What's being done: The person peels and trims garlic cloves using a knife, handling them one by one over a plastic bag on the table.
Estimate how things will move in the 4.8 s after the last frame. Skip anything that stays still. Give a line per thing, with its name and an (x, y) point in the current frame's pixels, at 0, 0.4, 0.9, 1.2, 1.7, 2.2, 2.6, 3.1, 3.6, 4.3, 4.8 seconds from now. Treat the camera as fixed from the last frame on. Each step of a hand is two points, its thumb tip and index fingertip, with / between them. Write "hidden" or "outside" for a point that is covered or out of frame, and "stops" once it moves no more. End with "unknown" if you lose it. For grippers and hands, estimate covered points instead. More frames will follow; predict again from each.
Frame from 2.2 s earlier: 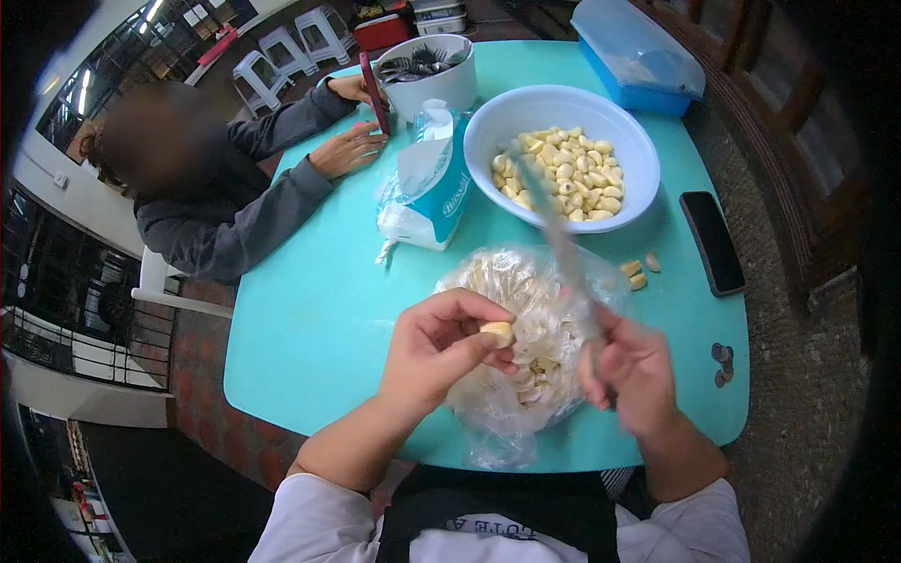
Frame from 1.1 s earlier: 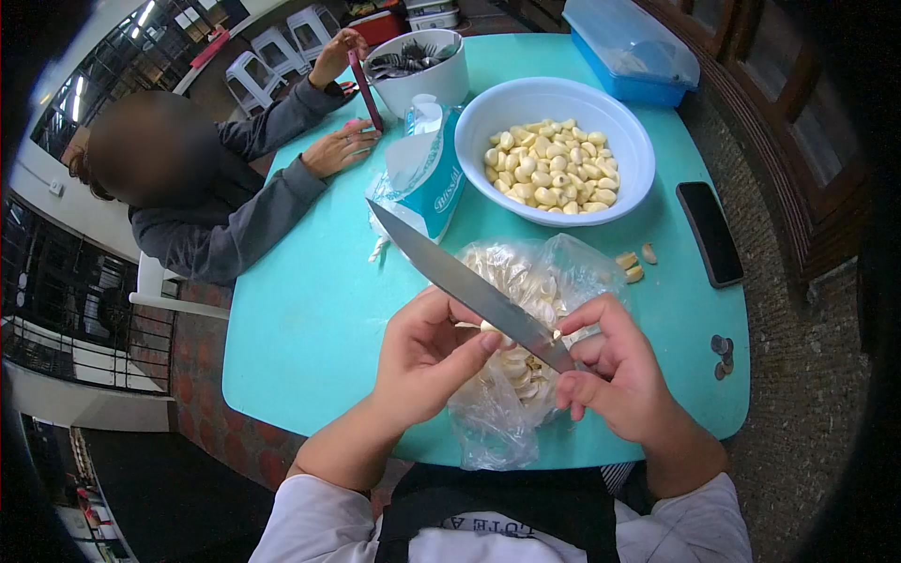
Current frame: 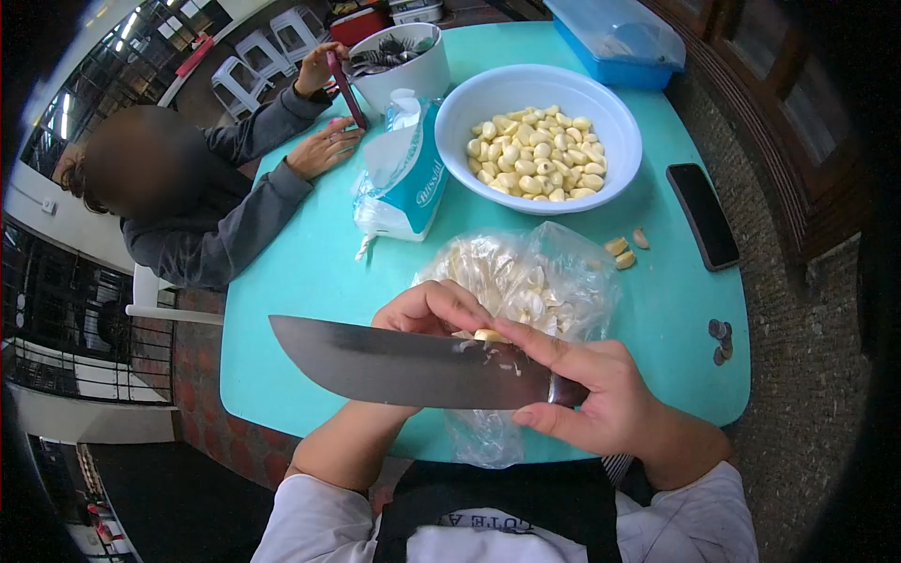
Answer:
large kitchen knife: (436, 370) (455, 304) (450, 293) (508, 247) (424, 394) (432, 372) (450, 298) (477, 243) (434, 369) (451, 302) (437, 356)
garlic clove: (490, 336) (484, 336) (474, 331) (470, 342) (480, 334) (482, 335) (483, 329) (484, 322) (499, 324) stops
left hand: (395, 322)/(471, 327) (479, 347)/(476, 319) (483, 346)/(484, 303) (464, 361)/(460, 312) (473, 353)/(461, 317) (459, 350)/(455, 323) (474, 341)/(478, 293) (471, 334)/(475, 293) (467, 336)/(475, 309) (492, 345)/(480, 313) (474, 330)/(470, 306)
right hand: (523, 417)/(512, 321) (544, 383)/(511, 322) (539, 374)/(507, 321) (562, 347)/(535, 292) (521, 429)/(517, 324) (523, 417)/(508, 323) (543, 381)/(519, 314) (562, 357)/(539, 293) (520, 416)/(527, 302) (538, 381)/(515, 308) (523, 403)/(517, 296)

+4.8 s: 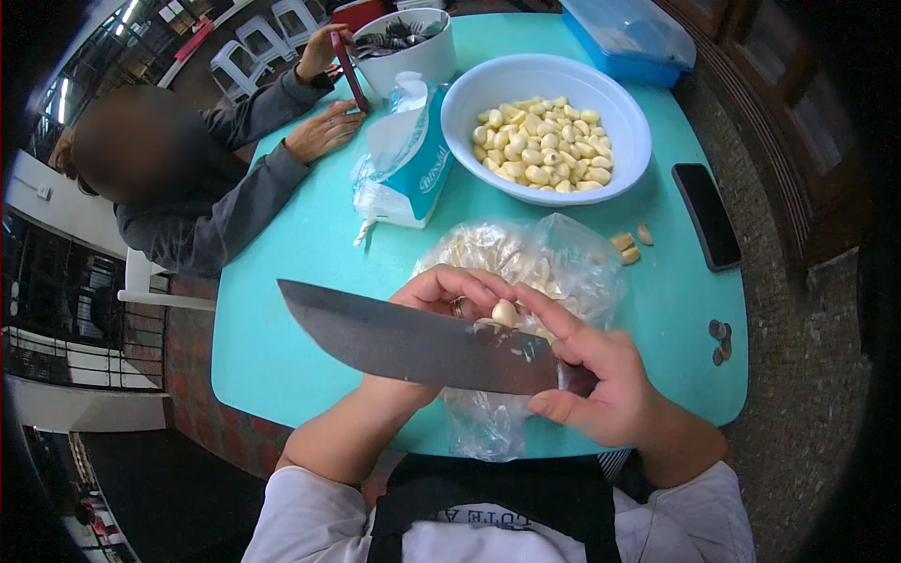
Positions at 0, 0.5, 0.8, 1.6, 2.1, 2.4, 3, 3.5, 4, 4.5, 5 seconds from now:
large kitchen knife: (443, 349) (444, 342) (444, 337) (479, 281) (516, 219) (457, 295) (434, 384) (435, 378) (441, 352) (479, 254) (534, 217)
garlic clove: (504, 314) (502, 313) (502, 314) (499, 320) (488, 325) (490, 329) (493, 339) (489, 337) (489, 325) (489, 324) (482, 302)
left hand: (483, 322)/(479, 297) (493, 331)/(483, 305) (498, 336)/(481, 306) (496, 338)/(476, 311) (494, 355)/(475, 300) (485, 355)/(484, 290) (475, 352)/(477, 281) (459, 331)/(457, 320) (497, 346)/(465, 290) (486, 352)/(458, 264) (468, 318)/(462, 254)
right hand: (532, 400)/(529, 288) (534, 398)/(524, 301) (536, 397)/(520, 305) (559, 362)/(521, 310) (587, 335)/(552, 277) (564, 387)/(542, 313) (534, 425)/(518, 328) (538, 425)/(514, 327) (539, 409)/(516, 321) (575, 367)/(537, 303) (602, 327)/(559, 293)

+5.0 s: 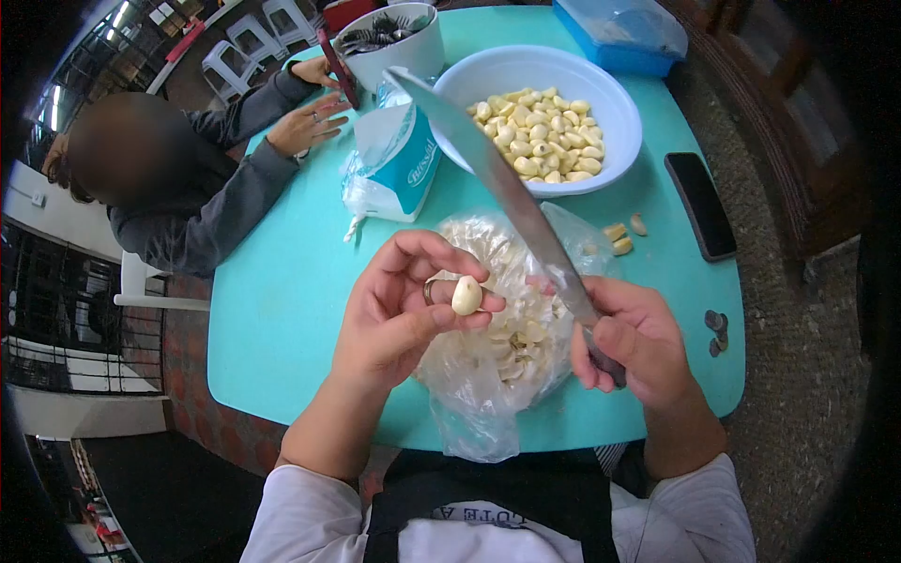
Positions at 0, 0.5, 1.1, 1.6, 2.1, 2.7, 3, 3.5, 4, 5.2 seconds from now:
large kitchen knife: (518, 208) (533, 232) (556, 293) (739, 178) (734, 228) (741, 231) (728, 240) (534, 321) (423, 367) (417, 361)
garlic clove: (466, 296) (437, 268) (504, 138) hidden hidden hidden hidden hidden hidden hidden
garlic clove: (622, 246) (622, 246) (622, 246) (622, 246) (622, 246) (589, 286) (563, 316) (498, 330) (482, 319) hidden
left hand: (452, 312)/(446, 247) (421, 286)/(414, 230) (511, 152)/(513, 126) (655, 232)/(658, 226) (653, 251)/(638, 247) (640, 237)/(650, 220) (576, 346)/(583, 314) (496, 356)/(499, 324) (489, 345)/(469, 312) (482, 353)/(466, 341)
right hand: (590, 319)/(546, 285) (593, 312)/(557, 274) (610, 350)/(549, 293) (745, 376)/(690, 272) (758, 387)/(665, 269) (762, 363)/(663, 257) (760, 360)/(652, 256) (567, 374)/(535, 292) (502, 408)/(502, 296) (496, 400)/(480, 311)

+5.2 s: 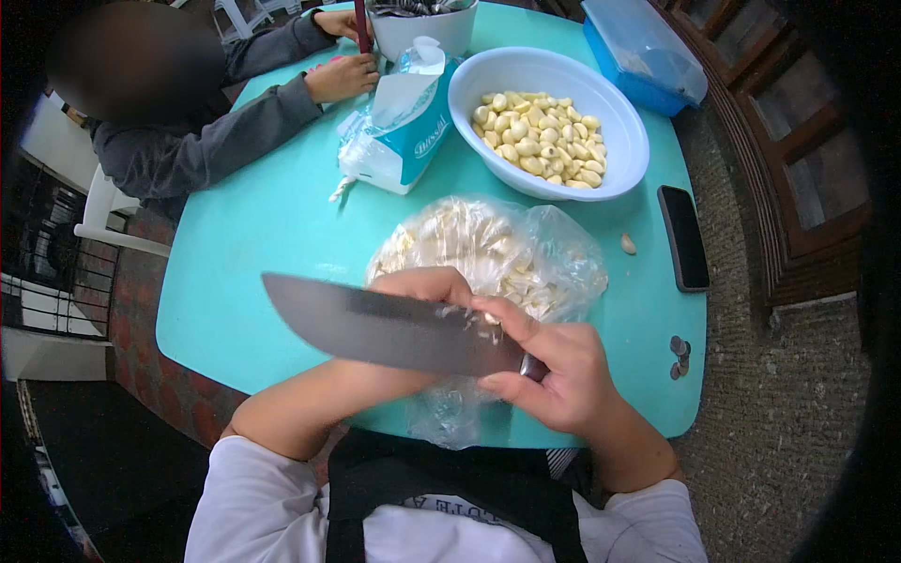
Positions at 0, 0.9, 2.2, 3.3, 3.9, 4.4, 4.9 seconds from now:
large kitchen knife: (411, 335) (498, 232) (513, 241) (497, 239) (433, 334) (436, 310) (480, 252)
garlic clove: hidden (482, 289) (484, 292) (494, 312) (486, 300) (483, 292) (487, 287)
left hand: (478, 336)/(464, 321) (480, 306)/(479, 270) (488, 305)/(489, 238) (491, 335)/(493, 291) (488, 310)/(459, 312) (476, 307)/(462, 307) (498, 311)/(479, 261)
right hand: (488, 386)/(487, 292) (551, 352)/(504, 293) (594, 282)/(541, 286) (553, 334)/(530, 268) (505, 394)/(512, 294) (505, 370)/(502, 284) (531, 338)/(507, 283)

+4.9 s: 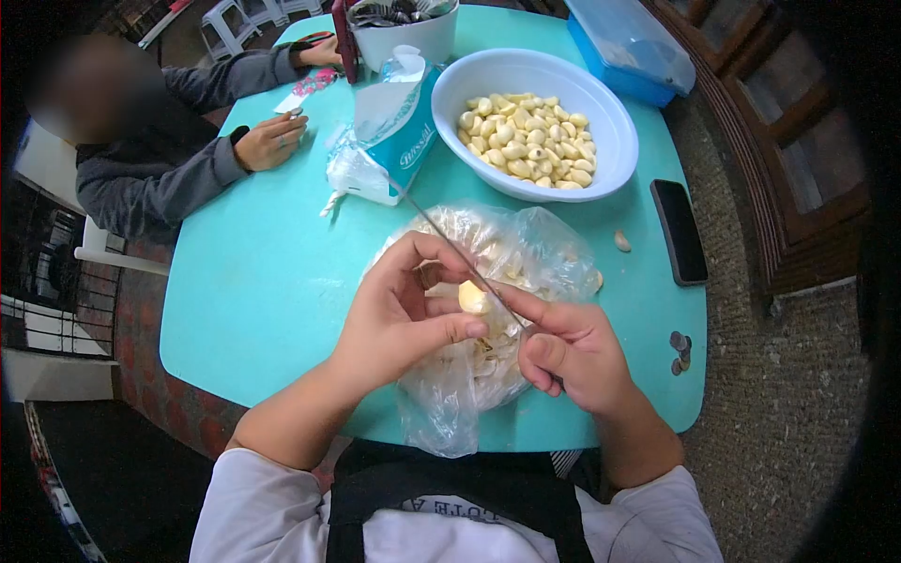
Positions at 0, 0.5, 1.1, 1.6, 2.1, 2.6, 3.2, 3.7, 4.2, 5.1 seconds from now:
large kitchen knife: (465, 263) (479, 236) (458, 276) (431, 328) (430, 308) (455, 249) (466, 241) (518, 219) (421, 338) (478, 240)
left hand: (484, 321)/(463, 272) (477, 327)/(477, 282) (457, 301)/(458, 247) (475, 317)/(470, 277) (462, 312)/(464, 280) (475, 322)/(470, 274) (473, 319)/(470, 275) (457, 303)/(462, 267) (469, 328)/(470, 289) (467, 329)/(458, 293)
right hand: (519, 346)/(495, 292) (539, 342)/(515, 281) (516, 349)/(529, 279) (500, 383)/(506, 282) (500, 373)/(501, 281) (519, 346)/(492, 295) (528, 351)/(492, 298) (558, 323)/(519, 274) (508, 390)/(503, 288) (549, 338)/(499, 303)

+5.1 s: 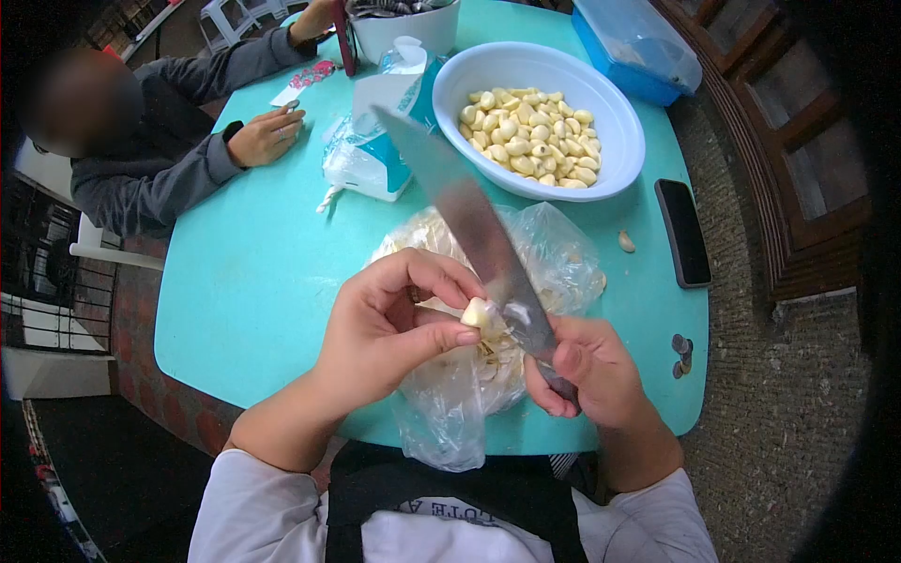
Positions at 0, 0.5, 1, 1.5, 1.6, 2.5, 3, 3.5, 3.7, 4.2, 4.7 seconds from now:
large kitchen knife: (481, 242) (477, 286) (406, 353) (412, 331) (425, 307) (494, 284) (423, 321) (426, 310) (429, 304) (488, 236) (511, 214)
garlic clove: (477, 314) (454, 291) (470, 307) (474, 303) stops
left hand: (469, 336)/(460, 299) (445, 305)/(441, 257) (442, 322)/(466, 276) (447, 304)/(457, 281) (449, 317)/(455, 283) (470, 326)/(476, 280) (469, 331)/(466, 284) (465, 340)/(461, 295) (470, 344)/(458, 304) (467, 318)/(473, 278) (474, 322)/(477, 275)
right hand: (555, 348)/(502, 308) (538, 378)/(518, 284) (496, 418)/(505, 295) (500, 401)/(502, 297) (508, 390)/(506, 287) (545, 359)/(523, 279) (505, 390)/(509, 285) (513, 388)/(500, 300) (511, 387)/(497, 298) (553, 346)/(512, 295) (552, 342)/(531, 288)

